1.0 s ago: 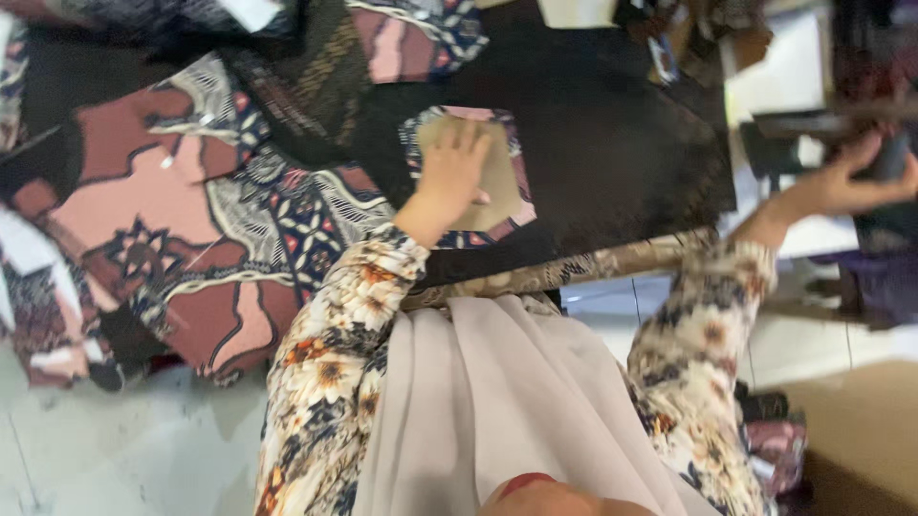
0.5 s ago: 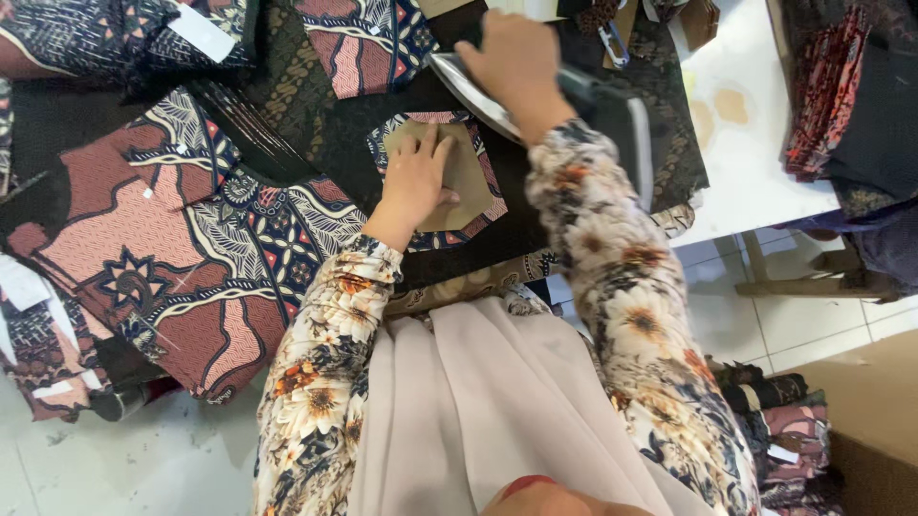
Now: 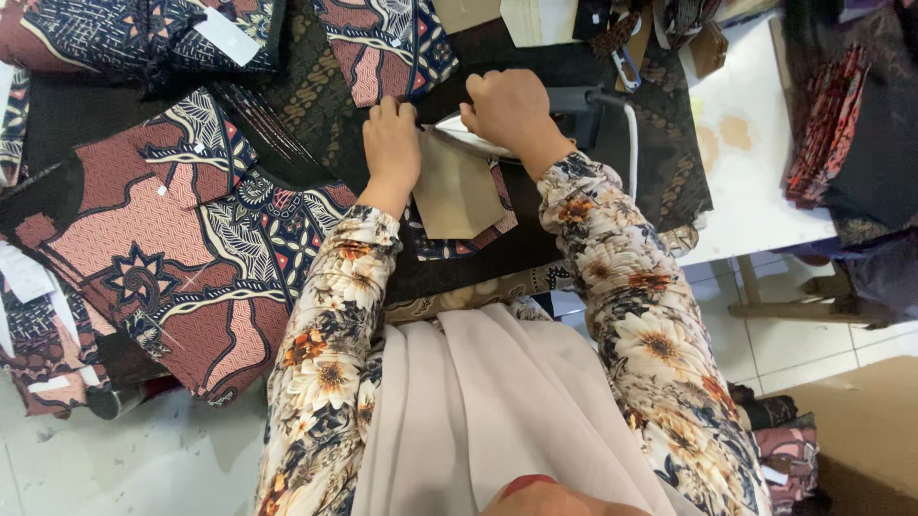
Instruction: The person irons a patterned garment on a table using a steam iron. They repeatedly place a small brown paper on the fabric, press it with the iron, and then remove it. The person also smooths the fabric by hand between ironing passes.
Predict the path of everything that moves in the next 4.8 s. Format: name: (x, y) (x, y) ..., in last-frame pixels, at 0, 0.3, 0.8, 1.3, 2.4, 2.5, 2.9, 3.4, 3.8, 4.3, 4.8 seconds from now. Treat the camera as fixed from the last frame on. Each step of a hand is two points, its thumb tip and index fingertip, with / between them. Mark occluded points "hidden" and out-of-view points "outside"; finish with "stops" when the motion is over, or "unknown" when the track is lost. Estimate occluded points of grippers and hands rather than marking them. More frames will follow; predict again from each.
grey steam iron: (548, 123) (544, 122) (552, 119) (449, 146) (649, 102) stops
brown paper pocket template: (456, 186) (454, 186) (458, 193) (450, 214) (460, 191) (458, 191) (459, 202) (446, 218) (462, 216) (456, 180) (448, 138)
patterned fabric pocket piece: (458, 192) (455, 193) (460, 197) (447, 217) (459, 195) (459, 195) (457, 206) (463, 202) (464, 195) (452, 153) (450, 255)
left hand: (412, 127)/(413, 114) (418, 133)/(416, 120) (422, 157)/(422, 145) (448, 229)/(446, 209) (449, 234)/(416, 188) (450, 229)/(416, 185) (447, 228)/(430, 200) (425, 177)/(423, 171) (439, 203)/(433, 199) (471, 229)/(441, 184) (420, 215)/(404, 174)
right hand: (465, 108)/(486, 102) (460, 109)/(481, 101) (464, 104)/(482, 92) (382, 152)/(392, 136) (647, 93)/(662, 68) (489, 127)/(483, 106) (437, 157)/(442, 145) (456, 209)/(448, 183) (477, 204)/(474, 180) (478, 205)/(484, 172) (477, 218)/(467, 210)

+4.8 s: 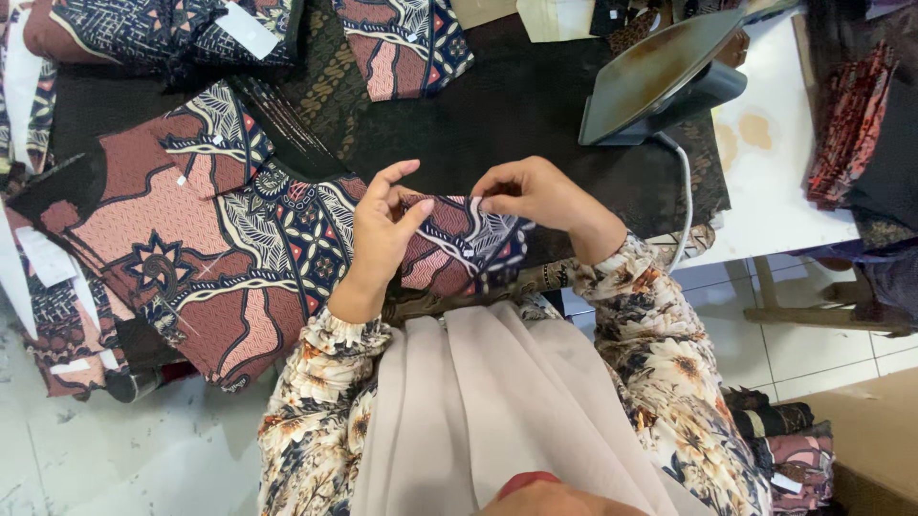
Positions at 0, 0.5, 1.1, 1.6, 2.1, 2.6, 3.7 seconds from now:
grey steam iron: (663, 82) (663, 82) (663, 82) (663, 82) (663, 82) (663, 82) (538, 145)
brown paper pocket template: (462, 126) (455, 74) (466, 162) (462, 158) (455, 160) (454, 158) (477, 156)
patterned fabric pocket piece: (459, 244) (461, 112) (465, 165) (460, 159) stops
left hand: (432, 203)/(416, 163) (422, 145)/(428, 133) (480, 190)/(479, 155) (482, 193)/(484, 153) (495, 194)/(525, 156) (487, 197)/(509, 161) (478, 154)/(478, 133)
right hand: (487, 208)/(477, 200) (513, 115)/(505, 108) (508, 210)/(501, 201) (515, 175)/(524, 165) (516, 191)/(516, 182) (730, 126)/(774, 107) (491, 123)/(530, 105)

